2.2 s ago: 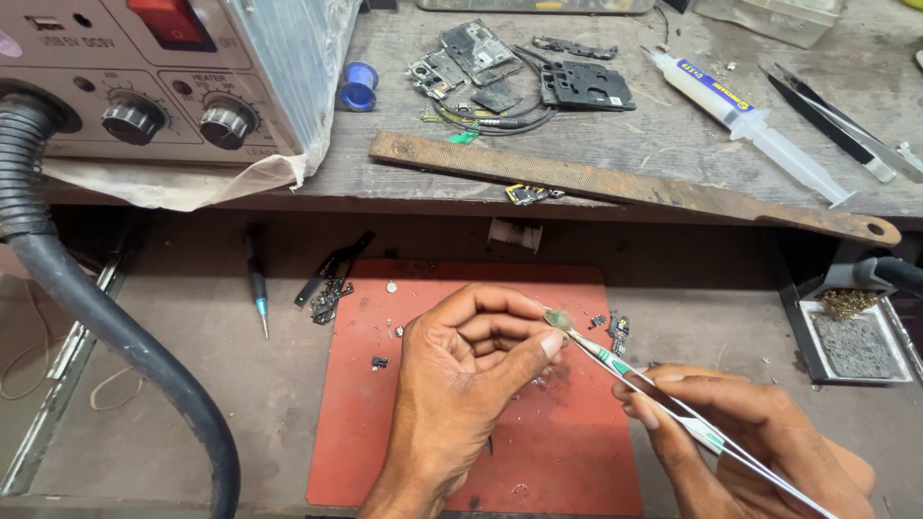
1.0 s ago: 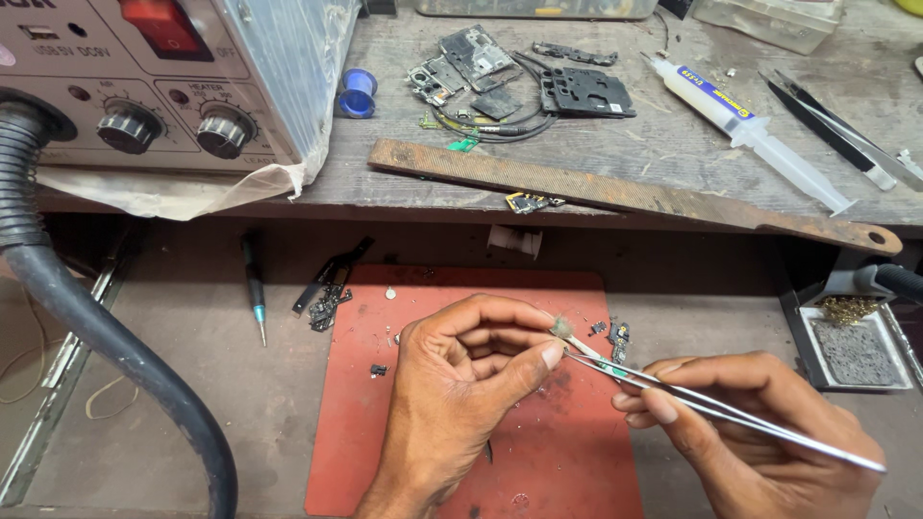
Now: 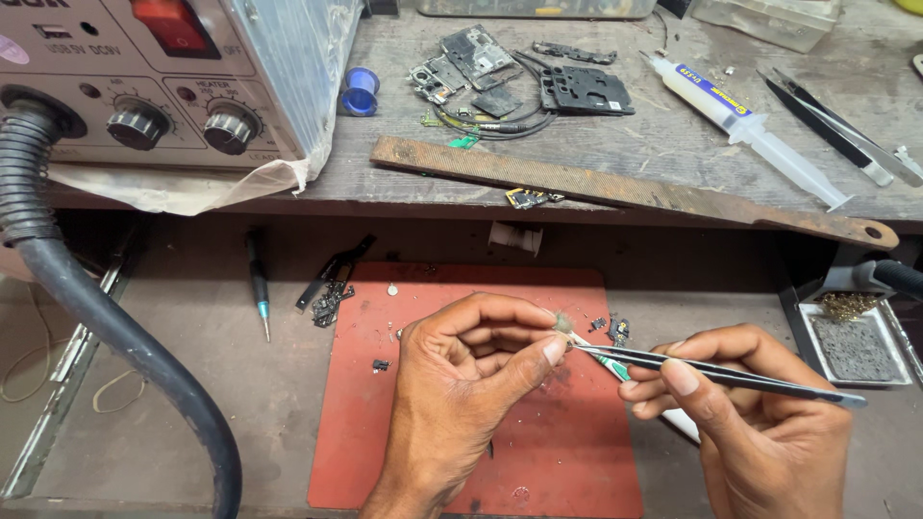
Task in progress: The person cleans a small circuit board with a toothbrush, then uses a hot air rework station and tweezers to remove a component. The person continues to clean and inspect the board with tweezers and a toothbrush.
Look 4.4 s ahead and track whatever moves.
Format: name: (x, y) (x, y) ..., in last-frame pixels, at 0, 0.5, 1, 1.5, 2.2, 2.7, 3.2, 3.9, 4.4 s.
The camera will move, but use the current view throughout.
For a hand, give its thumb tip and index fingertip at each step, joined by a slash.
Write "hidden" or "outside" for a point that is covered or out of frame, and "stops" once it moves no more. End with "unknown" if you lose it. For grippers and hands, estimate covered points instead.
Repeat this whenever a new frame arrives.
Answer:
silver metal tweezers: (718, 373) (716, 368) (716, 365) (714, 365) (712, 356) (707, 357) (717, 380) (725, 360) (732, 303)
tiny electronic component: (570, 342) (569, 336) (570, 336) (568, 339) (568, 336) (561, 337) (555, 333) (550, 325) (550, 285)
left hand: (557, 353)/(552, 323) (555, 347)/(550, 318) (554, 349)/(549, 319) (555, 351)/(550, 322) (550, 345)/(565, 336) (545, 341)/(557, 337) (544, 346)/(547, 342) (538, 338)/(540, 335) (540, 297)/(548, 295)
right hand: (681, 366)/(677, 349) (680, 365)/(674, 348) (686, 360)/(677, 347) (683, 360)/(674, 348) (686, 351)/(673, 341) (676, 357)/(668, 336) (661, 377)/(669, 345) (652, 359)/(657, 322) (651, 313)/(651, 275)

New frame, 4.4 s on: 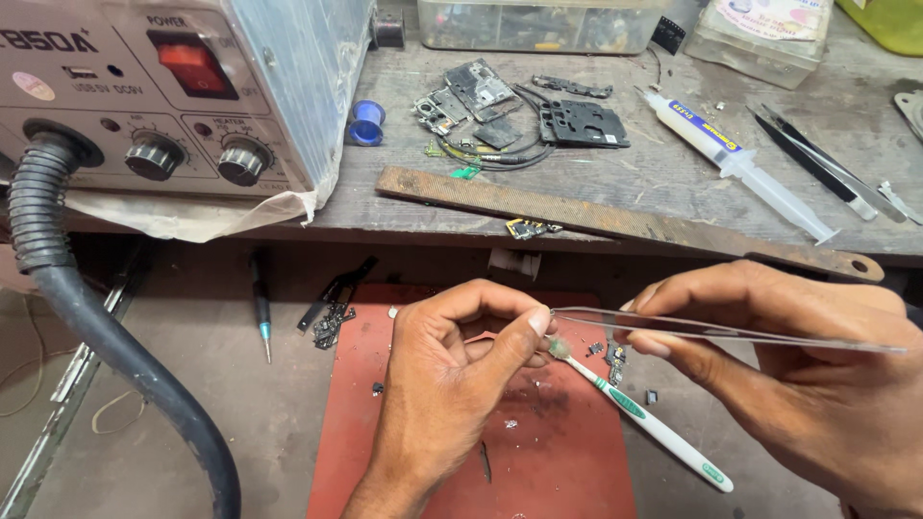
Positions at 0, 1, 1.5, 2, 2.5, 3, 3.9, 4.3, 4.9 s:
silver metal tweezers: (727, 332) (720, 207) (692, 182) (680, 179) (678, 176) (671, 176) (691, 182) (693, 203) (688, 223)
left hand: (541, 322)/(548, 320) (518, 263)/(506, 223) (520, 246)/(509, 201) (515, 243)/(510, 204) (519, 248)/(521, 207) (523, 246)/(524, 209) stops
right hand: (649, 340)/(649, 302) (649, 229)/(644, 202) (635, 211)/(629, 190) (635, 211)/(622, 195) (629, 212)/(616, 193) (627, 211)/(615, 194) (648, 213)/(636, 187) (641, 234)/(640, 210) (633, 242)/(634, 214)

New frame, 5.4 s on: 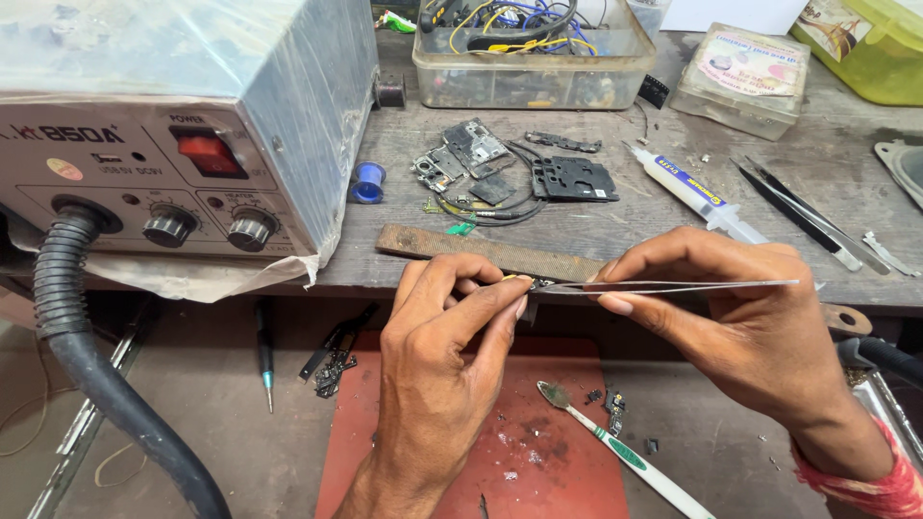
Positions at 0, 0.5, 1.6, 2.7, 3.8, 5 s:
silver metal tweezers: (669, 287) (668, 284) (692, 281) (677, 467) (396, 374) (226, 155)
left hand: (524, 308)/(527, 275) (522, 309)/(526, 275) (518, 317)/(512, 268) (444, 463)/(427, 447) (5, 382)/outside outside
right hand: (616, 305)/(617, 278) (616, 303)/(617, 276) (635, 301)/(636, 268) (590, 429)/(600, 395) (317, 361)/(277, 304) (172, 180)/(92, 93)

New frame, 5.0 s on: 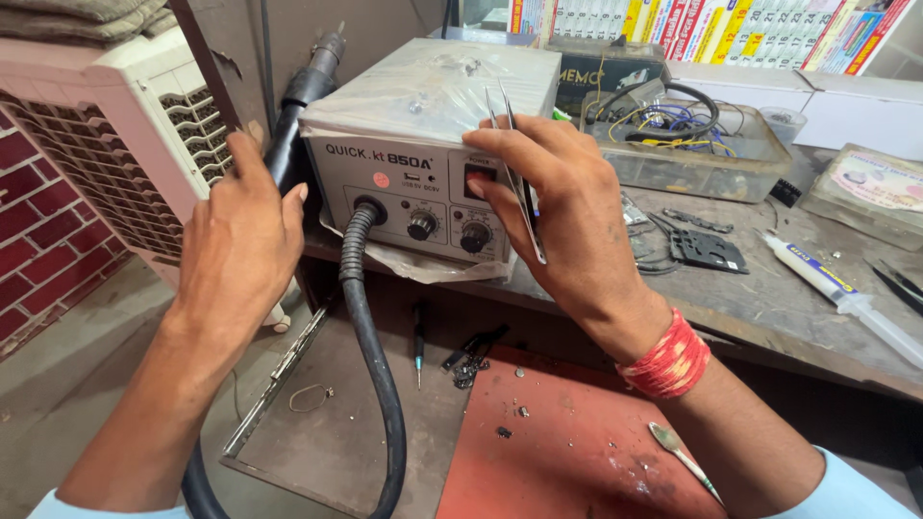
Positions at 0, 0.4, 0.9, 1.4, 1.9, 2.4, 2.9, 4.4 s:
silver metal tweezers: (518, 176) (516, 182) (511, 184) (512, 187) (507, 186) (514, 189) (578, 233) (602, 321)
black hot air gun handpiece: (291, 127) (294, 128) (293, 127) (296, 129) (277, 93) (319, 134) (367, 176) (576, 276)
left hand: (300, 187)/(247, 148) (303, 179)/(251, 141) (303, 174)/(255, 141) (304, 173)/(259, 148) (285, 130)/(233, 73) (316, 170)/(276, 145) (339, 229)/(302, 184) (511, 327)/(537, 293)
right hand: (479, 186)/(474, 137) (484, 180)/(476, 141) (488, 176)/(477, 137) (491, 178)/(480, 138) (493, 182)/(479, 136) (485, 180)/(481, 140) (526, 226)/(546, 183) (553, 301)/(576, 243)

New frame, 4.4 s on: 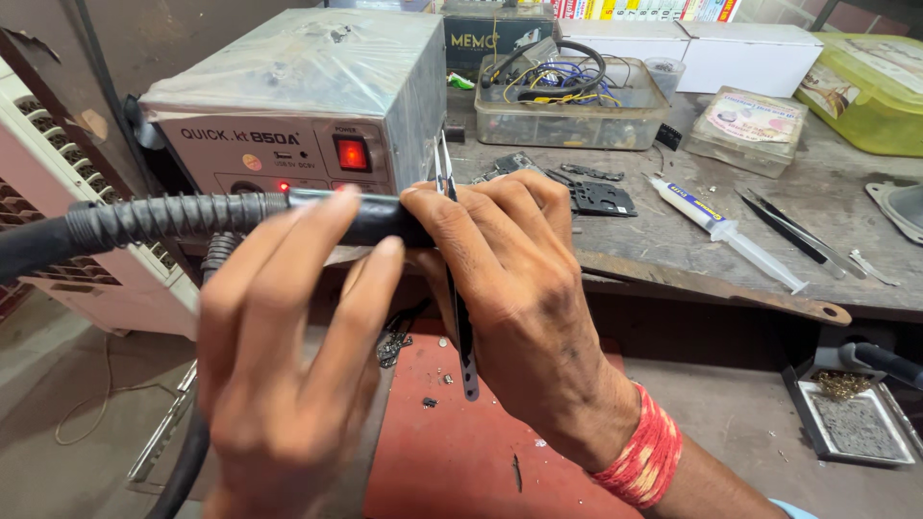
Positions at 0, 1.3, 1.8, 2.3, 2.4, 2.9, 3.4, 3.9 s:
silver metal tweezers: (456, 267) (472, 244) (765, 260) (724, 352) (721, 354) (690, 337) (654, 335) (650, 335)
black hot air gun handpiece: (404, 221) (416, 197) (405, 192) (414, 189) (416, 188) (433, 174) (442, 162) (449, 162)
left hand: (363, 285)/(374, 244) (452, 222)/(393, 154) (449, 214)/(381, 146) (456, 208)/(387, 142) (460, 210)/(390, 143) (477, 199)/(409, 127) (483, 186)/(421, 118) (493, 187)/(431, 117)
right hand: (411, 254)/(414, 191) (414, 228)/(433, 159) (684, 200)/(672, 167) (677, 310)/(660, 261) (680, 311)/(675, 273) (632, 314)/(645, 300) (610, 312)/(627, 295) (607, 313)/(622, 300)

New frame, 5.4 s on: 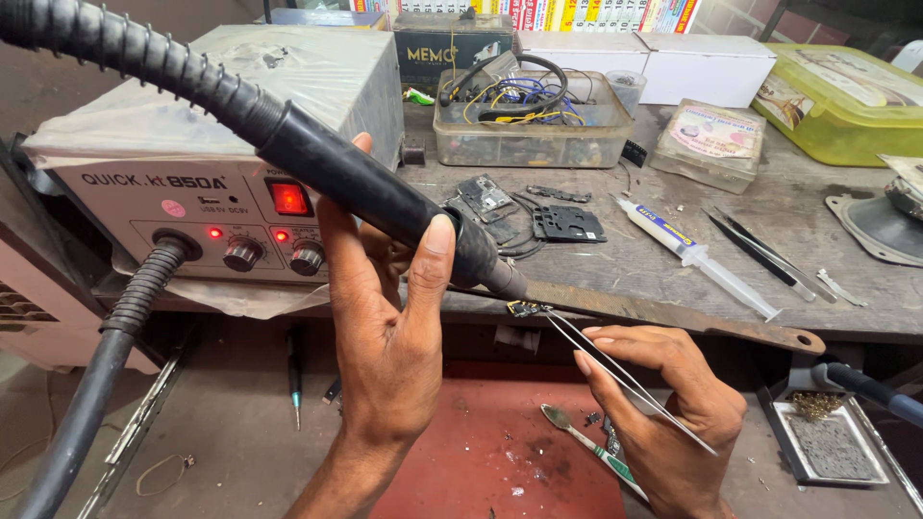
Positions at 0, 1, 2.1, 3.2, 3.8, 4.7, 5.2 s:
silver metal tweezers: (630, 381) (626, 381) (689, 346) (650, 342) (635, 344) stops
left hand: (440, 227)/(359, 146) (439, 232)/(353, 145) (454, 231)/(375, 147) stops
right hand: (584, 358)/(604, 341) (580, 355)/(598, 339) (629, 321)/(644, 308) (611, 338)/(621, 320) (595, 342)/(604, 326) stops

